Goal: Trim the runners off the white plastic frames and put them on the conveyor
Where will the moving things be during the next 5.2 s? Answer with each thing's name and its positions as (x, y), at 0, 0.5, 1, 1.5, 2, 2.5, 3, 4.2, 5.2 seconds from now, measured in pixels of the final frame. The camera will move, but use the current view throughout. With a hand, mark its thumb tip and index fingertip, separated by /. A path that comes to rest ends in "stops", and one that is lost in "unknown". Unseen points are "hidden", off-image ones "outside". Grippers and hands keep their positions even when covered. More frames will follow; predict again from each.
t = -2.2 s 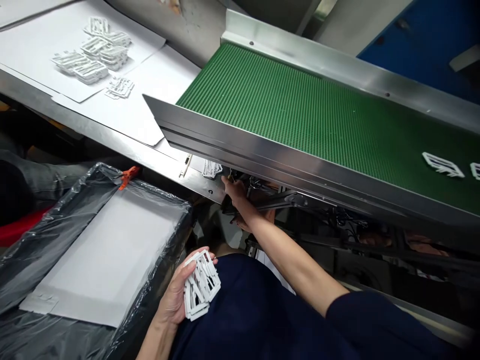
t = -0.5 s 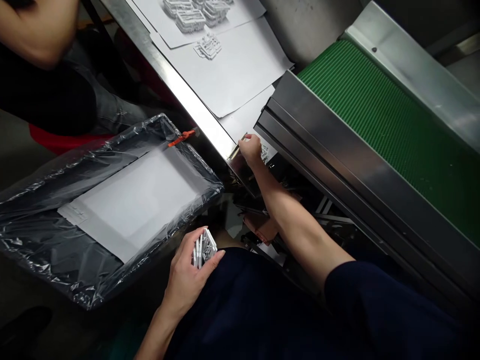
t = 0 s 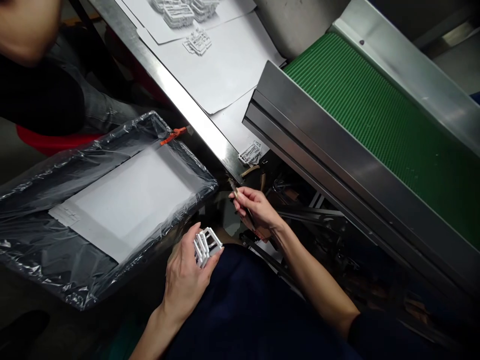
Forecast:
stack of white plastic frames: (207, 246) (215, 257) (221, 259) (220, 265) (227, 280) (229, 281) (227, 271) (234, 271) (227, 273)
slim metal utility knife: (241, 201) (243, 236) (243, 245) (241, 247) (237, 245) (238, 243) (248, 247) (257, 258) (247, 262)
left hand: (217, 249)/(200, 223) (220, 258)/(212, 236) (228, 264)/(214, 237) (237, 272)/(222, 242) (239, 273)/(228, 242) (228, 271)/(225, 242) (243, 273)/(229, 244) (248, 276)/(237, 251) (242, 282)/(235, 258)
right hand: (238, 194)/(232, 198) (240, 248)/(236, 241) (238, 272)/(237, 249) (234, 278)/(237, 252) (230, 274)/(242, 251) (230, 274)/(242, 247) (246, 271)/(259, 256) (252, 278)/(259, 264) (242, 290)/(236, 256)

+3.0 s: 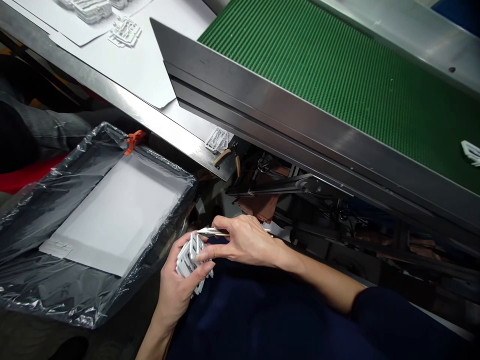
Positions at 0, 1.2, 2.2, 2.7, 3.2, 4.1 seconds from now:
stack of white plastic frames: (193, 261) (205, 259) (199, 263) (196, 265) (198, 265) (204, 264)
slim metal utility knife: (216, 233) (230, 240) (221, 247) (226, 246) (228, 248) (224, 248)
left hand: (209, 259)/(195, 234) (221, 260)/(208, 239) (214, 268)/(209, 246) (213, 267)/(203, 249) (213, 269)/(200, 251) (217, 268)/(205, 250)
right hand: (199, 257)/(224, 238) (213, 262)/(230, 246) (209, 275)/(206, 245) (213, 269)/(228, 251) (215, 269)/(231, 251) (216, 280)/(204, 242)

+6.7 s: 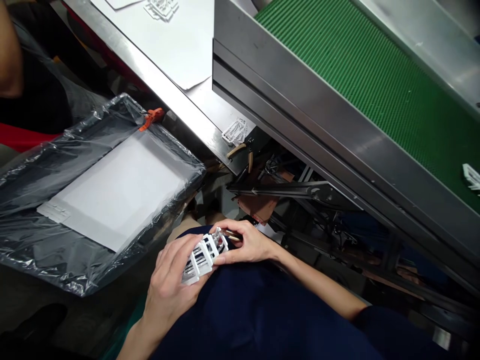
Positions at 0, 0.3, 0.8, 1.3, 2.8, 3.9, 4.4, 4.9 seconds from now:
stack of white plastic frames: (205, 256) (206, 254) (200, 250) (206, 252) (228, 253) stops
slim metal utility knife: (231, 236) (231, 236) (229, 234) (232, 238) (258, 240) (253, 240) stops
left hand: (209, 262)/(202, 240) (212, 261)/(206, 238) (214, 258)/(201, 230) (213, 264)/(210, 229) (240, 256)/(231, 232) (239, 257)/(230, 234) stops
right hand: (218, 266)/(211, 236) (218, 265)/(210, 236) (211, 259)/(209, 235) (216, 267)/(211, 234) (245, 250)/(232, 233) (241, 257)/(243, 243) (241, 257)/(243, 243) (240, 257)/(248, 245)

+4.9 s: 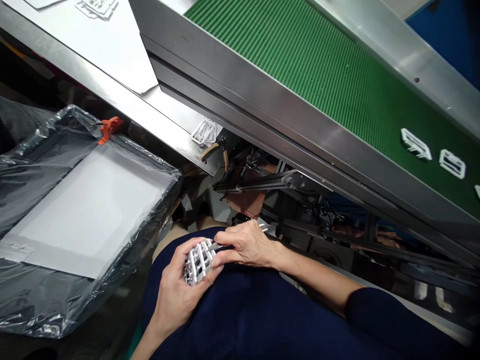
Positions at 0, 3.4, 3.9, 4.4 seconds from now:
slim metal utility knife: (227, 245) hidden hidden (162, 112)
white liner sheet: (83, 212) hidden hidden (96, 210)

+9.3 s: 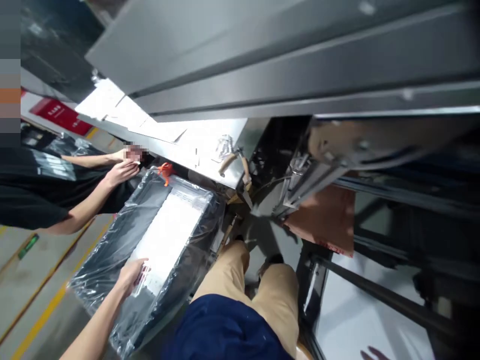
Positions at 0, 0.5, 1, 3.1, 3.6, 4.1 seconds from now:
stack of white plastic frames: (140, 278) (189, 219) (198, 213) hidden hidden hidden
left hand: (147, 251)/(147, 259) (192, 215)/(191, 212) (203, 210)/(201, 210) unknown

